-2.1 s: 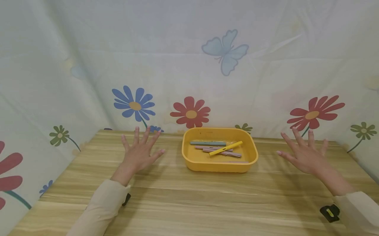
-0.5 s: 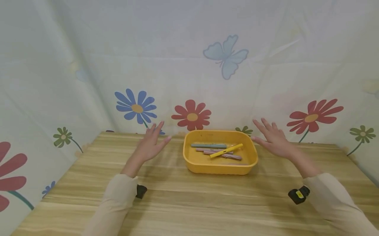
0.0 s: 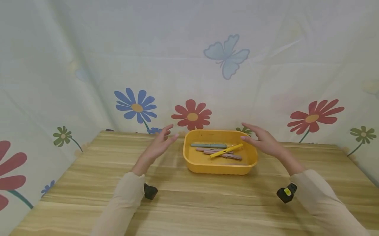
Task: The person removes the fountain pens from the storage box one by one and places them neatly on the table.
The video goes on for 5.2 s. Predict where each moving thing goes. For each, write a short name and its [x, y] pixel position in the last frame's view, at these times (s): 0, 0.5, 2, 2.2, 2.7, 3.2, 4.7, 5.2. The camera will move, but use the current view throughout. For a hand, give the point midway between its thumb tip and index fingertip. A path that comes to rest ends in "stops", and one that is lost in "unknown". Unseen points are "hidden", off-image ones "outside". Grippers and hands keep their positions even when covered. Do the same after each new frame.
yellow fountain pen: [226, 151] [226, 151] [224, 151] [224, 151] [222, 150] [220, 155] [208, 182] [207, 183]
left hand: [172, 130] [181, 137] [185, 144] stops
right hand: [237, 131] [228, 138] [227, 149] [226, 148] [225, 149] [224, 156] [210, 181] [208, 182]

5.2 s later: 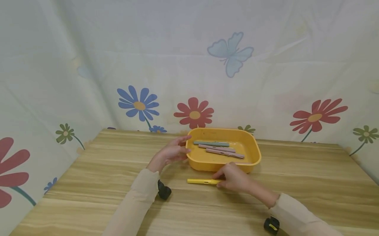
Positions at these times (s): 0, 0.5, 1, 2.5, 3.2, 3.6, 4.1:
right hand: [210, 180] [209, 181] [209, 182] [222, 154] [220, 159] [219, 161] [224, 160]

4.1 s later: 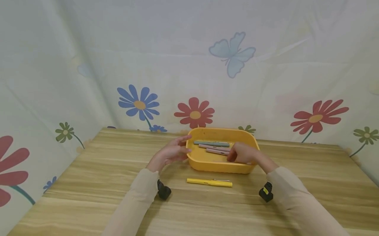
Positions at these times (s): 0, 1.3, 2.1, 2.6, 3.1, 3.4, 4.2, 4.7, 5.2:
light pink fountain pen: hidden hidden [220, 160] [221, 160] [222, 160] [223, 161] [224, 157] [224, 153] [226, 156]
right hand: [225, 160] [218, 159] [219, 158] [224, 159] [224, 158] [224, 157] [226, 157] [226, 153] [231, 158]

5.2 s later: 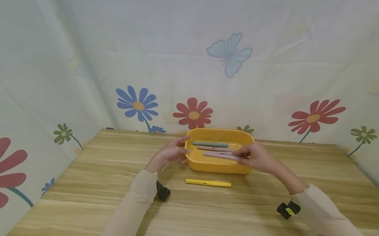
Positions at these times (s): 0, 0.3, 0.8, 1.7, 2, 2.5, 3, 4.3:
light pink fountain pen: [225, 156] [224, 166] [218, 180] [211, 188] [210, 190] stops
right hand: [230, 158] [229, 167] [223, 179] [214, 188] [213, 189] [213, 190] [213, 191] [222, 156]

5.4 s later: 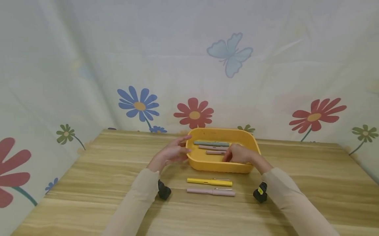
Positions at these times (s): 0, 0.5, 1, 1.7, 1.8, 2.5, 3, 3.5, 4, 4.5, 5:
yellow fountain pen: hidden hidden [213, 160] [216, 158] [216, 157] [220, 153] [220, 172] [217, 188] [213, 198] [212, 201] [212, 202]
right hand: [220, 162] [217, 160] [217, 158] [219, 158] [219, 156] [227, 156] [229, 173] [226, 188] [221, 196] [217, 198] [217, 201]

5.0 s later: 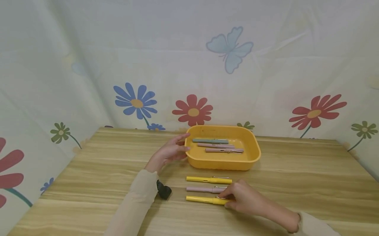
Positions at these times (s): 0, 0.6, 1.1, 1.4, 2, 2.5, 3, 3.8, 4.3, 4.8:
right hand: [217, 200] [217, 201] [217, 201] [216, 195] [228, 158] [225, 149] [224, 147] [218, 144] [218, 147] [221, 145]

